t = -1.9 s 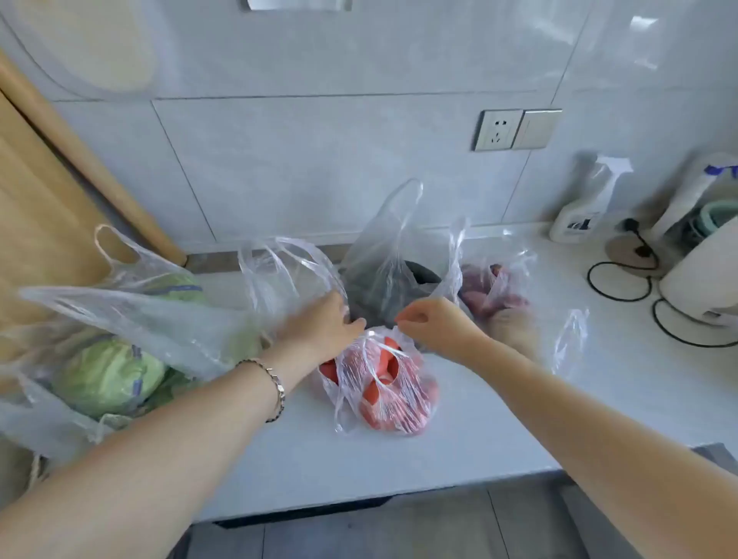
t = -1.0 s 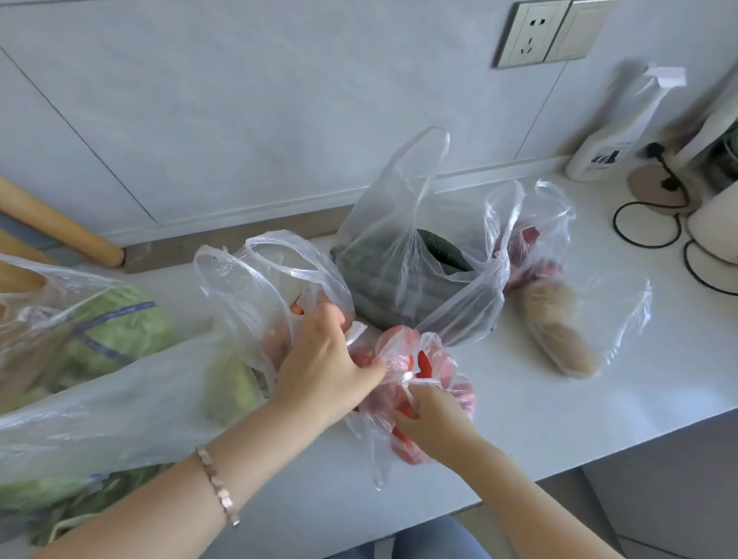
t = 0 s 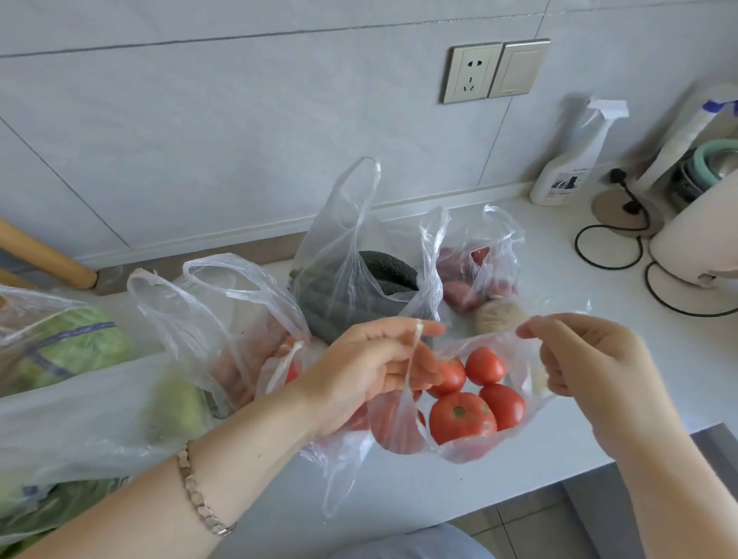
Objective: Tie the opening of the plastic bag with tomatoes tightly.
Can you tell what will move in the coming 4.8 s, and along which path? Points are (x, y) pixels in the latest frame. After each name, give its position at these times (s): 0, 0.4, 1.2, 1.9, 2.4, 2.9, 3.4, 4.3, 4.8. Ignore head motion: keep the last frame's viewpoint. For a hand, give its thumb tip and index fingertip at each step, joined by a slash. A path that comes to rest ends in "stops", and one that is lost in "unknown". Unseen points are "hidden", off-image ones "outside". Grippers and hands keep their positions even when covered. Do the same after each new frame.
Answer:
clear plastic bag of tomatoes (larger): (459, 403) (501, 412) (424, 425) (428, 410) (417, 402) (413, 407) (415, 408) (405, 409) (405, 409)
clear plastic bag of tomatoes (smaller): (323, 413) (323, 413) (323, 413) (323, 413) (323, 413) (323, 413) (323, 413) (293, 410) (278, 420)
left hand: (408, 350)/(448, 335) (401, 388)/(431, 345) (445, 397)/(455, 346) (422, 392)/(389, 404) (375, 363)/(386, 371) (440, 392)/(452, 354) (382, 412)/(363, 424) (222, 368)/(210, 393) (183, 406)/(202, 371)
right hand: (526, 327)/(515, 348) (545, 348)/(545, 370) (426, 378)/(421, 384) (445, 356)/(456, 363) (469, 360)/(483, 370) (423, 385)/(427, 392) (443, 364)/(463, 381) (312, 453)/(316, 446) (344, 358)/(319, 355)

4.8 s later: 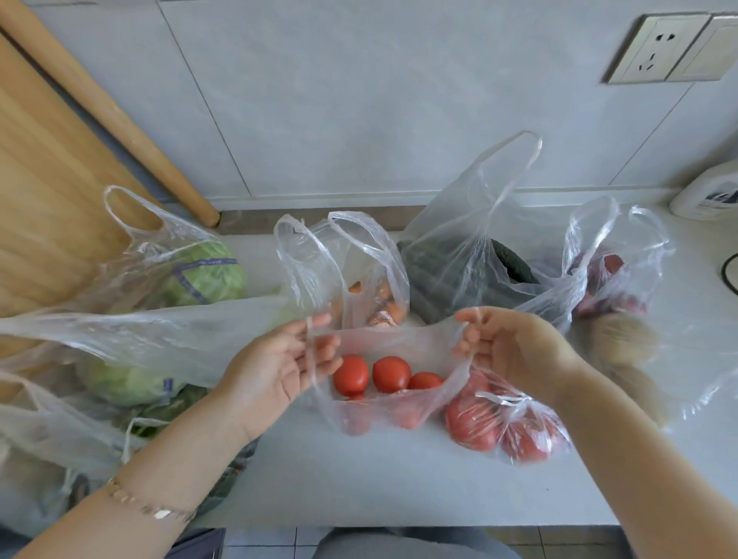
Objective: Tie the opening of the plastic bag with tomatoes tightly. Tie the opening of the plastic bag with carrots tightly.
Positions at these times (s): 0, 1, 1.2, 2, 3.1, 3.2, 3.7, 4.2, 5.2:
clear plastic bag of carrots: (360, 294) (360, 294) (360, 294) (360, 294) (360, 294) (360, 294) (360, 294) (360, 294) (346, 305)
left hand: (318, 348)/(338, 320) (387, 341)/(374, 372) (398, 341)/(382, 367) (391, 391)/(381, 338) (357, 379)/(341, 397) (353, 360)/(343, 370) (397, 382)/(412, 367) (399, 363)/(367, 381) (296, 227)/(304, 230)
right hand: (474, 338)/(456, 329) (419, 326)/(437, 332) (394, 335)/(421, 333) (383, 369)/(395, 381) (426, 361)/(444, 357) (418, 349)/(444, 355) (385, 372)/(376, 369) (411, 352)/(435, 358) (349, 253)/(379, 267)

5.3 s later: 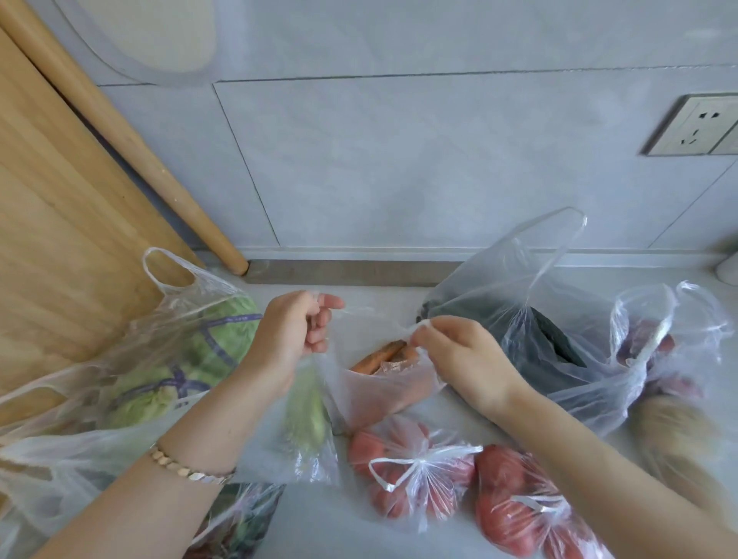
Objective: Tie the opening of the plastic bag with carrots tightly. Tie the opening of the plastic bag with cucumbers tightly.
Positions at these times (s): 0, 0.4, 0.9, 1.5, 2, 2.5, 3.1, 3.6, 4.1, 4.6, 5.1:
clear plastic bag of carrots: (383, 371) (397, 392) (393, 390) (394, 390) (383, 391) (392, 383) (389, 384) (393, 386) (394, 381) (385, 403) (385, 403)
clear plastic bag with pale green cucumber-like squash: (303, 415) (303, 415) (303, 415) (303, 415) (303, 415) (303, 415) (303, 415) (303, 415) (303, 415) (303, 415) (282, 432)
left hand: (318, 309)/(345, 308) (394, 357)/(425, 305) (382, 340)/(355, 364) (349, 360)/(347, 380) (376, 410)/(394, 358) (391, 341)/(352, 348) (347, 329)/(359, 327) (400, 355)/(400, 352) (371, 365)/(353, 375) (340, 347)/(327, 339) (264, 437)/(241, 463)
right hand: (413, 329)/(427, 356) (375, 352)/(366, 353) (442, 357)/(440, 357) (429, 348)/(437, 349) (392, 393)/(402, 402) (411, 328)/(428, 348) (435, 340)/(429, 341) (409, 353)/(418, 367) (427, 345)/(437, 347) (435, 354)/(446, 354) (260, 533)/(270, 435)

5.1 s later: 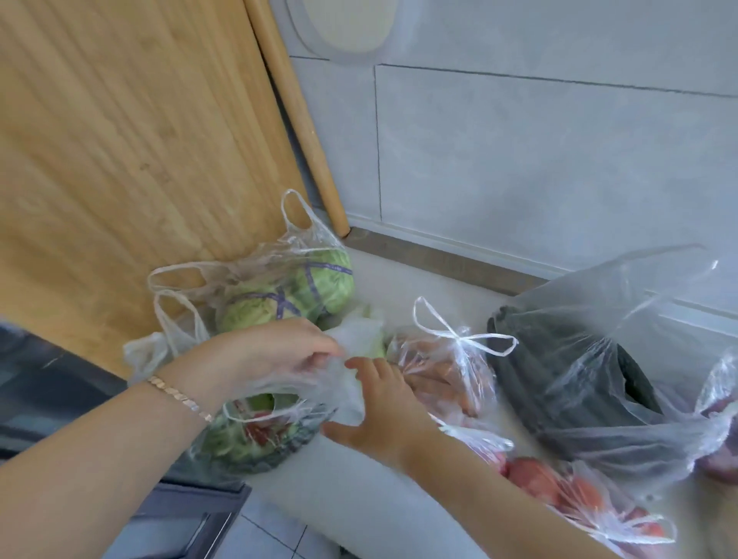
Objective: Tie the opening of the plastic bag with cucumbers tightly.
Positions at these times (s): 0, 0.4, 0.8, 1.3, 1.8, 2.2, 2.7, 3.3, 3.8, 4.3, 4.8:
clear plastic bag with pale green cucumber-like squash: (355, 352) (357, 354) (350, 333) (353, 348) (363, 366) (370, 359) (369, 365) (363, 363) (364, 353) (379, 370) (377, 369)
left hand: (338, 354)/(321, 361) (351, 271)/(334, 282) (322, 213)/(337, 210) (350, 299)/(389, 274) (388, 343)/(421, 309) (404, 318)/(406, 320) (373, 313)/(362, 295) (364, 315)/(346, 313) (370, 281)/(345, 292) (358, 280)/(349, 281) (371, 353)/(390, 343)
right hand: (320, 417)/(343, 354) (367, 296)/(360, 330) (466, 299)/(467, 314) (361, 291)/(395, 269) (359, 304)/(376, 266) (384, 302)/(399, 282) (422, 343)/(431, 317) (410, 338)/(403, 339) (393, 300)/(401, 316) (434, 358)/(432, 361) (360, 375)/(390, 348)

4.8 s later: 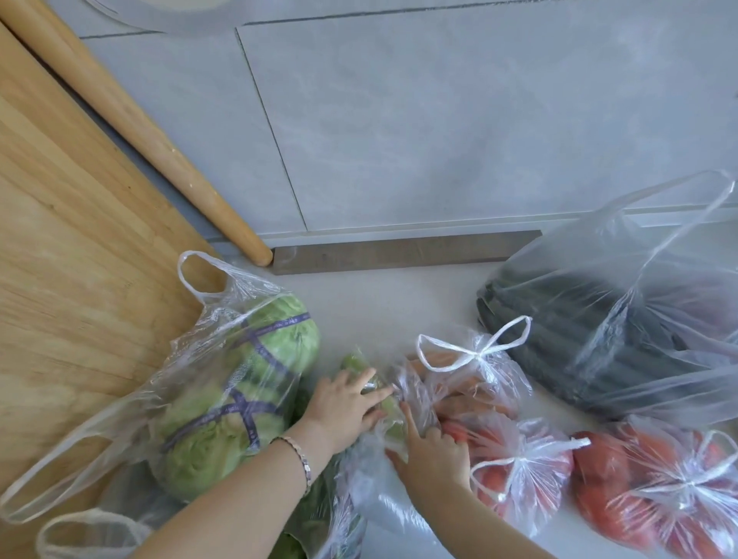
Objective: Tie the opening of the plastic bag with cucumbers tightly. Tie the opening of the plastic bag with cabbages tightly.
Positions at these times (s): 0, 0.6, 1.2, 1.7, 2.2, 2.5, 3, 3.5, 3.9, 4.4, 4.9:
clear plastic bag with pale green cucumber-like squash: (386, 409) (407, 424) (403, 429) (419, 443) (403, 437) (408, 429) (408, 426) (411, 418) stops
clear plastic bag of two cabbages: (234, 390) (234, 390) (234, 390) (234, 390) (234, 390) (234, 390) (234, 390) (234, 390) (233, 407) (240, 374) (291, 309)
left hand: (383, 406)/(395, 380) (420, 344)/(391, 315) (325, 371)/(331, 385) (415, 407)/(472, 362) (396, 385)/(366, 431) (410, 357)/(407, 398) (327, 347)/(332, 357) (171, 365)/(162, 342) (90, 442)/(102, 410) (80, 305)/(83, 278) (173, 263)/(180, 294)
right hand: (384, 441)/(400, 389) (446, 372)/(491, 412) (463, 432)/(494, 450) (420, 402)/(403, 383) (453, 417)/(459, 434) (441, 375)/(461, 389) (477, 418)/(510, 434) (293, 306)/(276, 254) (212, 291)/(196, 278) (286, 220)/(288, 214) (342, 229)/(349, 221)

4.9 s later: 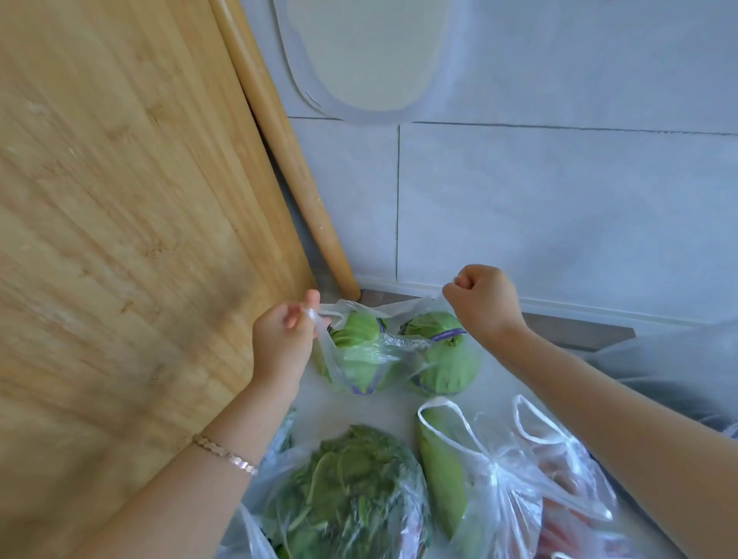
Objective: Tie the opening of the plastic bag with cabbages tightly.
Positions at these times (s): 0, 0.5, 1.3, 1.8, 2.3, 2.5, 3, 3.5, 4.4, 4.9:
clear plastic bag of two cabbages: (395, 352) (405, 402) (394, 396) (393, 380) (392, 376) (393, 377) (391, 381) (391, 378) (389, 378) (397, 380)
left hand: (315, 292)/(315, 318) (347, 382)/(365, 398) (421, 392)/(396, 403) (413, 384)/(383, 400) (414, 416)/(393, 377) (400, 389)/(387, 381) (359, 352)/(366, 352) (376, 358)/(375, 357) (385, 404)/(370, 399) (370, 329)/(382, 316)
right hand: (458, 293)/(473, 290) (440, 373)/(460, 387) (419, 388)/(443, 398) (419, 327)/(430, 332) (395, 330)/(396, 300) (396, 352)/(389, 325) (395, 349)/(408, 362) (392, 355)/(407, 369) (412, 327)/(422, 333) (439, 346)/(429, 367)

